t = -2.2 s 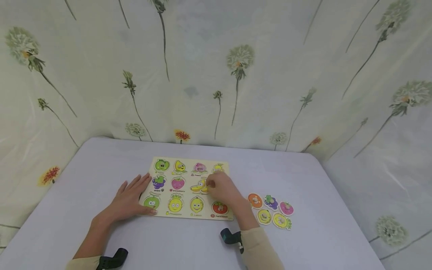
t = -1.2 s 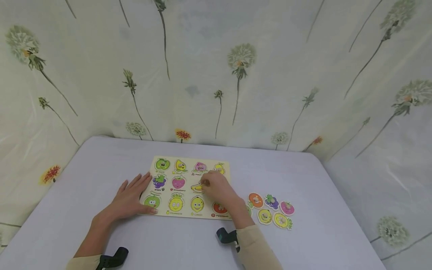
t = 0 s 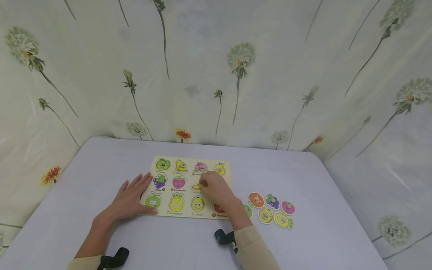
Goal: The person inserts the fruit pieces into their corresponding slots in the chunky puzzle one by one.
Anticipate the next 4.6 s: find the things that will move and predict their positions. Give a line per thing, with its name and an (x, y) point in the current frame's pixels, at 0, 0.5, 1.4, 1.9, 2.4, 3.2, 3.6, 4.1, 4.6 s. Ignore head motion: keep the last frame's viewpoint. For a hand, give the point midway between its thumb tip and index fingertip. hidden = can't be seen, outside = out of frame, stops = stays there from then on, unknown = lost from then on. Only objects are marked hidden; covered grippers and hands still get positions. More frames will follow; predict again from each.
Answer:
right hand: (208, 184) (209, 184) (212, 185) (221, 183) (227, 181) (240, 180) (243, 182) (251, 185) (254, 189)

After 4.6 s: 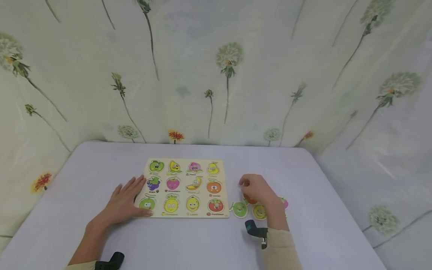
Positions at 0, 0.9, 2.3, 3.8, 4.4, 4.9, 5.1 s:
orange fruit puzzle piece: (250, 200) (250, 198) (250, 196) (241, 194) (237, 194) (233, 193) (231, 192)
right hand: (247, 186) (253, 193) (255, 192) (247, 191) (243, 191) (239, 191) (237, 190)

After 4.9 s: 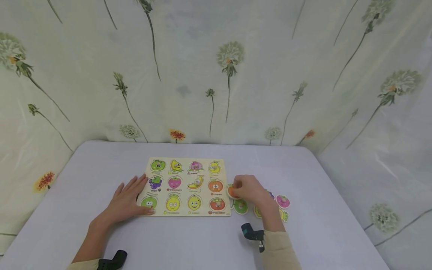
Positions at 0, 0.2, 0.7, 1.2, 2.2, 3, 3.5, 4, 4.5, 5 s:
orange fruit puzzle piece: (234, 192) (233, 191) (228, 190) (225, 190) (221, 188) (216, 185) stops
right hand: (241, 190) (239, 189) (234, 188) (231, 188) (227, 186) (224, 184) (223, 184) (223, 184) (223, 183) (230, 181)

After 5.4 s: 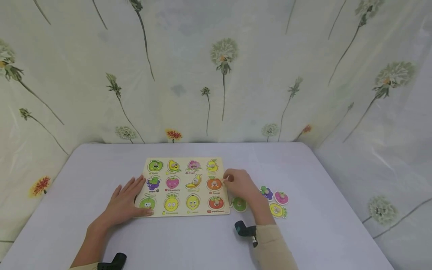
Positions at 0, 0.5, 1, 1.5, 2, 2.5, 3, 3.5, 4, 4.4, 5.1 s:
purple grape puzzle piece: (267, 194) (267, 194) (267, 194) (267, 194) (267, 194) (266, 194) (266, 194) (265, 194) (263, 193) (261, 192) (251, 189)
right hand: (232, 179) (240, 178) (247, 179) (256, 181) (263, 183) (269, 190) (271, 191) (271, 191) (270, 189) (267, 188) (259, 186)

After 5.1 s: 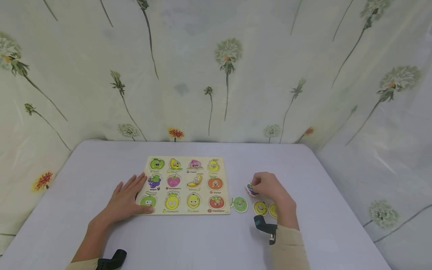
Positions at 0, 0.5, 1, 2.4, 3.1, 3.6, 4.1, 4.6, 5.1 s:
purple grape puzzle piece: (252, 190) (247, 188) (243, 187) (223, 183) (214, 185) (206, 187) (196, 188) (188, 189) (179, 189)
right hand: (260, 187) (254, 185) (250, 184) (232, 182) (222, 183) (214, 185) (206, 186) (198, 187) (189, 186)

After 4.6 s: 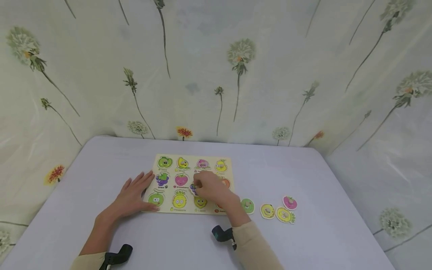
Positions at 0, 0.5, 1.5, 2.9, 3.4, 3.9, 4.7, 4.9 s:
purple grape puzzle piece: (196, 189) (187, 188) (177, 188) (163, 181) stops
right hand: (206, 187) (196, 186) (186, 184) (174, 179) stops

